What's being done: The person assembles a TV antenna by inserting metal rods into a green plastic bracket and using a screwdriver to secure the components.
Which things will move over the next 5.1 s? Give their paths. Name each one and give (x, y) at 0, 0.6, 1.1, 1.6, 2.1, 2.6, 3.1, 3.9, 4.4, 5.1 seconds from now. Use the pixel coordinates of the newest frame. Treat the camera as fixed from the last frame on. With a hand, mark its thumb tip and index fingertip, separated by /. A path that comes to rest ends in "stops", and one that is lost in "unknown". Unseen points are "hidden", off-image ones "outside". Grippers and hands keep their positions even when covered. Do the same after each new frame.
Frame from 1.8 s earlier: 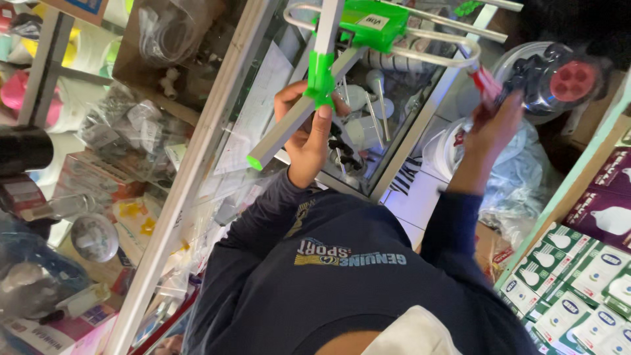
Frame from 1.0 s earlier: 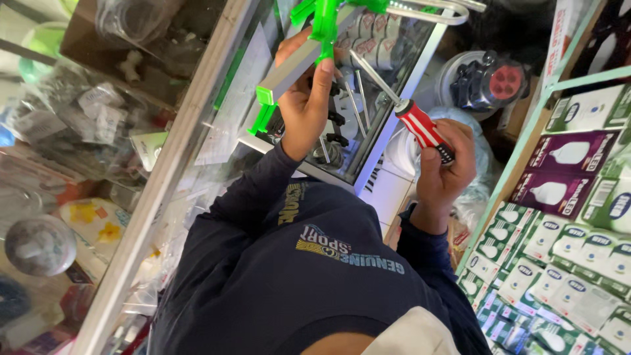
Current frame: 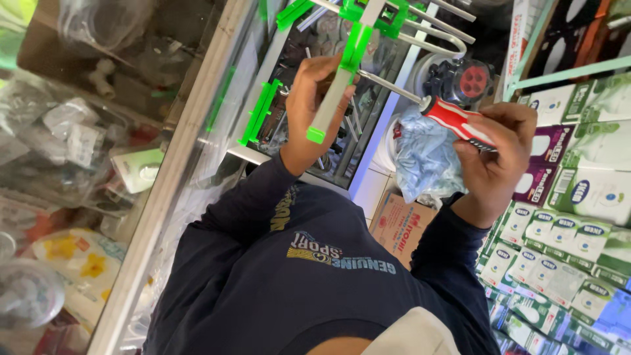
aluminium TV antenna with green plastic brackets: (356, 46) (356, 65) (356, 66) (362, 68) (364, 67) (363, 67) (356, 66) (359, 72) (356, 76) (353, 77)
screwdriver with stars-and-stripes handle: (440, 111) (430, 124) (430, 129) (433, 134) (432, 132) (429, 132) (421, 132) (420, 134) (413, 138) (410, 137)
left hand: (350, 85)/(343, 58) (340, 101)/(337, 72) (333, 85)/(333, 82) (336, 87)/(337, 80) (336, 87)/(340, 76) (336, 85)/(333, 69) (332, 81)/(333, 77) (337, 86)/(337, 80) stops
right hand: (451, 142)/(475, 118) (446, 150)/(491, 135) (442, 153)/(481, 144) (465, 160)/(475, 144) (464, 158)/(472, 138) (462, 157)/(471, 136) (434, 157)/(464, 143) (441, 158)/(462, 149) (451, 160)/(453, 143) (433, 160)/(453, 149)

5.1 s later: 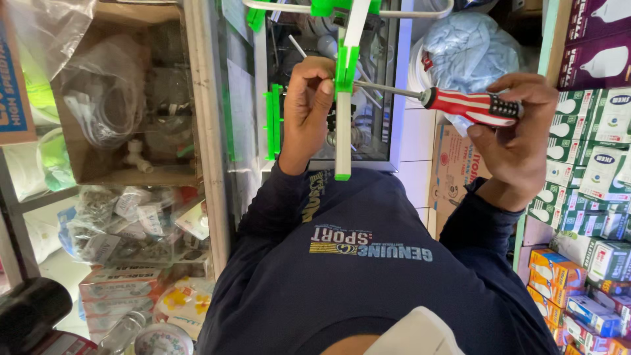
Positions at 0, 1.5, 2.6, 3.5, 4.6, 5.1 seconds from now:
screwdriver with stars-and-stripes handle: (442, 100) (436, 100) (433, 103) (437, 98) (429, 97) (430, 94)
right hand: (481, 120)/(505, 94) (473, 133)/(500, 102) (468, 129)/(495, 92) (492, 105)/(496, 84) (474, 109)/(485, 92) (476, 98)/(477, 82)

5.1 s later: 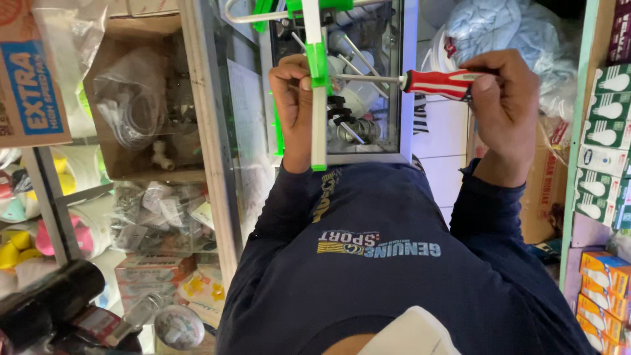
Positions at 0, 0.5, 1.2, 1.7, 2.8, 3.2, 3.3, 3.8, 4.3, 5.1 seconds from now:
aluminium TV antenna with green plastic brackets: (317, 61) (280, 43) (286, 38) (289, 37) (321, 5) outside outside outside outside outside
screwdriver with stars-and-stripes handle: (418, 82) (418, 74) (406, 76) (408, 77) (432, 46) (411, 47) (411, 43) (428, 22) outside outside
left hand: (310, 79)/(308, 77) (277, 68)/(275, 62) (283, 65)/(281, 59) (285, 65)/(286, 65) (326, 67)/(321, 34) (299, 53)/(296, 50) (299, 51)/(295, 46) (305, 40)/(303, 31) (313, 13)/(312, 6) (311, 11)/(321, 1)
right hand: (465, 83)/(467, 66) (456, 89)/(466, 70) (442, 88)/(451, 63) (443, 95)/(460, 68) (493, 54)/(492, 41) (451, 74)/(474, 38) (459, 57)/(468, 33) (498, 30)/outside (497, 6)/outside (506, 8)/outside

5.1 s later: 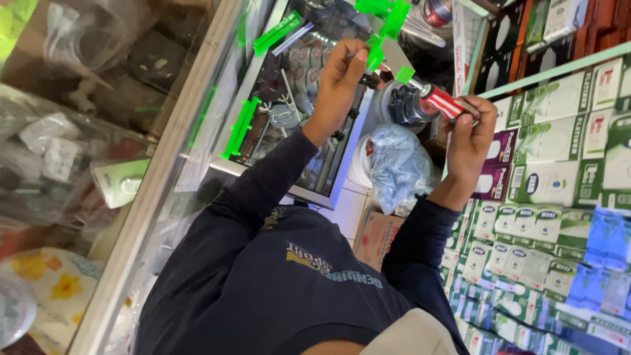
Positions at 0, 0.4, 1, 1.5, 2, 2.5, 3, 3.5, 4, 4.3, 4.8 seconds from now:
aluminium TV antenna with green plastic brackets: (394, 20) (401, 17) (394, 7) (392, 5) (401, 11) (402, 15) (419, 24) (422, 29) (418, 29) (417, 24) (416, 20)
screwdriver with stars-and-stripes handle: (434, 96) (446, 97) (448, 84) (455, 84) (450, 91) (454, 94) (463, 97) (462, 104) (459, 105) (461, 100) (458, 100)
left hand: (363, 55)/(369, 53) (371, 49)/(374, 53) (365, 45)/(370, 51) (365, 49)/(367, 48) (370, 49)/(375, 52) (373, 51)/(378, 55) (380, 65)/(394, 59) (383, 70)/(395, 61) (383, 67)/(395, 64) (380, 61)/(397, 58) (383, 63)/(396, 56)
right hand: (465, 112)/(469, 99) (484, 114)/(486, 103) (494, 98)/(493, 87) (480, 110)/(504, 96) (487, 103)/(495, 92) (505, 102)/(496, 97) (518, 109)/(508, 104) (504, 118)/(501, 107) (499, 116)/(494, 110) (492, 121)/(504, 110) (504, 113)/(495, 104)

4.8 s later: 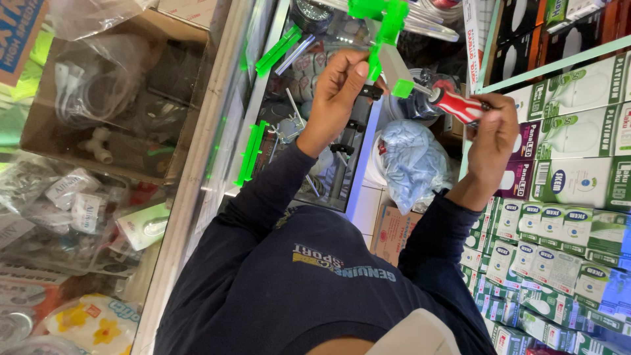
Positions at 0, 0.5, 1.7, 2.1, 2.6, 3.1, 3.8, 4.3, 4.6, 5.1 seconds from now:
aluminium TV antenna with green plastic brackets: (391, 24) (389, 24) (391, 26) (388, 24) (390, 29) (399, 33) (402, 33) (399, 39) (394, 32) (387, 28)
left hand: (361, 69)/(375, 60) (361, 68)/(373, 63) (365, 70)/(375, 66) (360, 67)/(369, 64) (363, 72)/(372, 68) (370, 87)/(380, 64) (371, 86)/(379, 63) (365, 77)/(367, 80) (362, 74)/(364, 76) (356, 71)/(358, 72)
right hand: (490, 112)/(481, 102) (487, 108)/(488, 100) (489, 108)/(487, 98) (474, 128)/(500, 100) (487, 112)/(480, 101) (483, 115)/(492, 103) (484, 117)/(482, 107) (487, 118)/(478, 108) (469, 119)/(481, 104) (455, 136)/(472, 112)

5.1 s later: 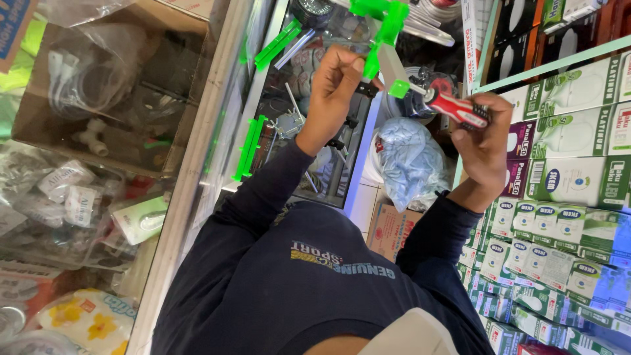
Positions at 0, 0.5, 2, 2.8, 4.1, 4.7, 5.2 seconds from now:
aluminium TV antenna with green plastic brackets: (391, 24) (393, 26) (393, 28) (388, 28) (382, 34) stops
right hand: (457, 134)/(474, 110) (489, 104)/(482, 99) (470, 114)/(481, 100) (458, 120)/(477, 107) (467, 118)/(474, 105) (488, 113)/(482, 106) (470, 138)/(481, 116)

